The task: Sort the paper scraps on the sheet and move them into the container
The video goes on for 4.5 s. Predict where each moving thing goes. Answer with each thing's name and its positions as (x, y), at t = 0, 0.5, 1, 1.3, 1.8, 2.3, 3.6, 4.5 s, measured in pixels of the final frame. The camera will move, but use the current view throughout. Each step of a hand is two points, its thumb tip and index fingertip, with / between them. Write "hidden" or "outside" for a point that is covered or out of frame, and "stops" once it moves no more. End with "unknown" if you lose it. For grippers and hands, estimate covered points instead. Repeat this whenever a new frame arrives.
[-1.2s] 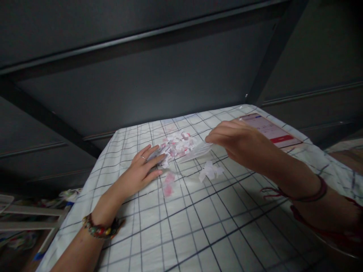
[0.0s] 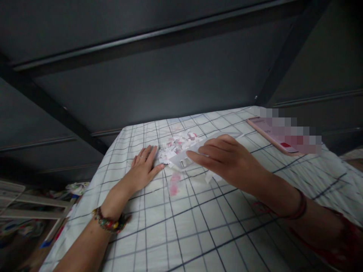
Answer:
clear plastic stencil ruler: (190, 154) (191, 162) (195, 166) (196, 161) (192, 170) (200, 169) (195, 173) (189, 161)
right hand: (202, 158)/(189, 156) (218, 158)/(197, 163) (230, 160)/(202, 162) (230, 159)/(204, 159) (217, 162)/(202, 168) (233, 161)/(211, 168) (226, 161)/(205, 169) (215, 159)/(198, 162)

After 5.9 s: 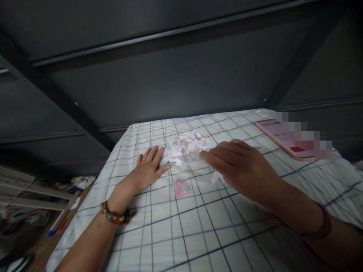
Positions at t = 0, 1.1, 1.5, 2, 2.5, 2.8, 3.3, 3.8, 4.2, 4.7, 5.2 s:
clear plastic stencil ruler: (195, 156) (215, 155) (215, 161) (220, 160) (214, 159) (206, 167) (209, 163) (221, 157) (227, 156) (230, 157) (234, 151)
white paper scrap: (179, 162) (180, 167) (181, 167) (182, 169) (181, 170) (185, 172) (191, 173) (197, 175) (210, 184) hidden hidden
right hand: (218, 158)/(201, 158) (250, 151)/(226, 155) (247, 153)/(225, 159) (251, 155)/(229, 161) (244, 152)/(221, 158) (230, 158)/(216, 165) (232, 154)/(217, 163) (243, 146)/(226, 156) (249, 144)/(234, 156) (249, 143)/(236, 157) (264, 137)/(248, 151)

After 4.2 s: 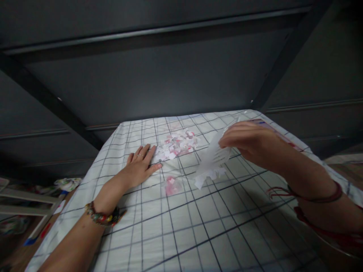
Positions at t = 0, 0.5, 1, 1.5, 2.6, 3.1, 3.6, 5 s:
clear plastic stencil ruler: (216, 153) (218, 154) (221, 148) (216, 139) (233, 147) (211, 155) (203, 159) (195, 152)
right hand: (235, 142)/(222, 152) (235, 140)/(223, 153) (248, 134)/(234, 148) (242, 134)/(223, 137) (255, 139)/(252, 150) (227, 152)/(219, 161) (220, 157)/(209, 161) (218, 148)/(204, 156)

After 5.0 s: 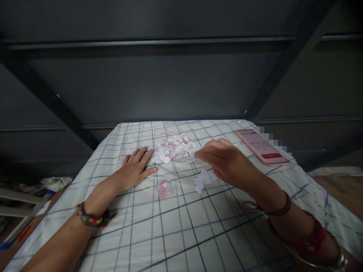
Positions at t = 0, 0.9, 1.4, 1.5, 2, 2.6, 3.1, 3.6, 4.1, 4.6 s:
clear plastic stencil ruler: (188, 158) (196, 155) (201, 151) (200, 152) (202, 152) (204, 149) (199, 153) stops
right hand: (210, 155)/(197, 162) (218, 154)/(201, 159) (224, 150)/(208, 155) (224, 151)/(211, 158) (225, 151)/(212, 156) (227, 148)/(215, 153) (222, 153)/(208, 159) (222, 153)/(206, 155) stops

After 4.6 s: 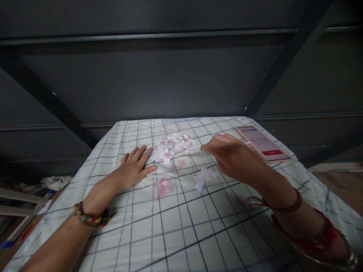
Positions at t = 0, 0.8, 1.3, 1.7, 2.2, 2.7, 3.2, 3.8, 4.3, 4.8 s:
clear plastic stencil ruler: (196, 152) (195, 153) (198, 152) (205, 155) (195, 158) (185, 168) (195, 169) (197, 167) (194, 152) (191, 155)
pink paper scrap: (179, 165) (179, 165) (179, 166) (177, 168) (171, 172) (168, 177) stops
right hand: (221, 152)/(204, 155) (220, 153)/(202, 156) (223, 151)/(207, 156) (228, 150)/(216, 158) (221, 154)/(205, 159) (204, 162)/(193, 170) (219, 161)/(206, 169) (218, 162)/(203, 166) (220, 153)/(200, 156) (213, 155)/(197, 160)

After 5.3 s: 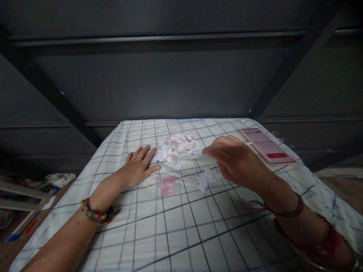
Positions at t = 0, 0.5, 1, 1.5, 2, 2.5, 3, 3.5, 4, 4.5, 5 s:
clear plastic stencil ruler: (197, 155) (203, 158) (211, 155) (214, 156) (212, 160) (201, 153) (197, 166) (199, 165) (197, 165) (192, 152) (197, 157)
white paper scrap: (178, 164) (184, 168) (187, 168) (191, 176) (196, 180) hidden hidden hidden hidden hidden hidden
right hand: (220, 155)/(203, 158) (222, 152)/(207, 158) (231, 148)/(217, 154) (237, 146)/(222, 153) (235, 150)/(220, 158) (228, 153)/(212, 159) (226, 157)/(211, 167) (226, 158)/(210, 167) (224, 157)/(209, 167) (216, 151)/(201, 156) (223, 154)/(205, 159)

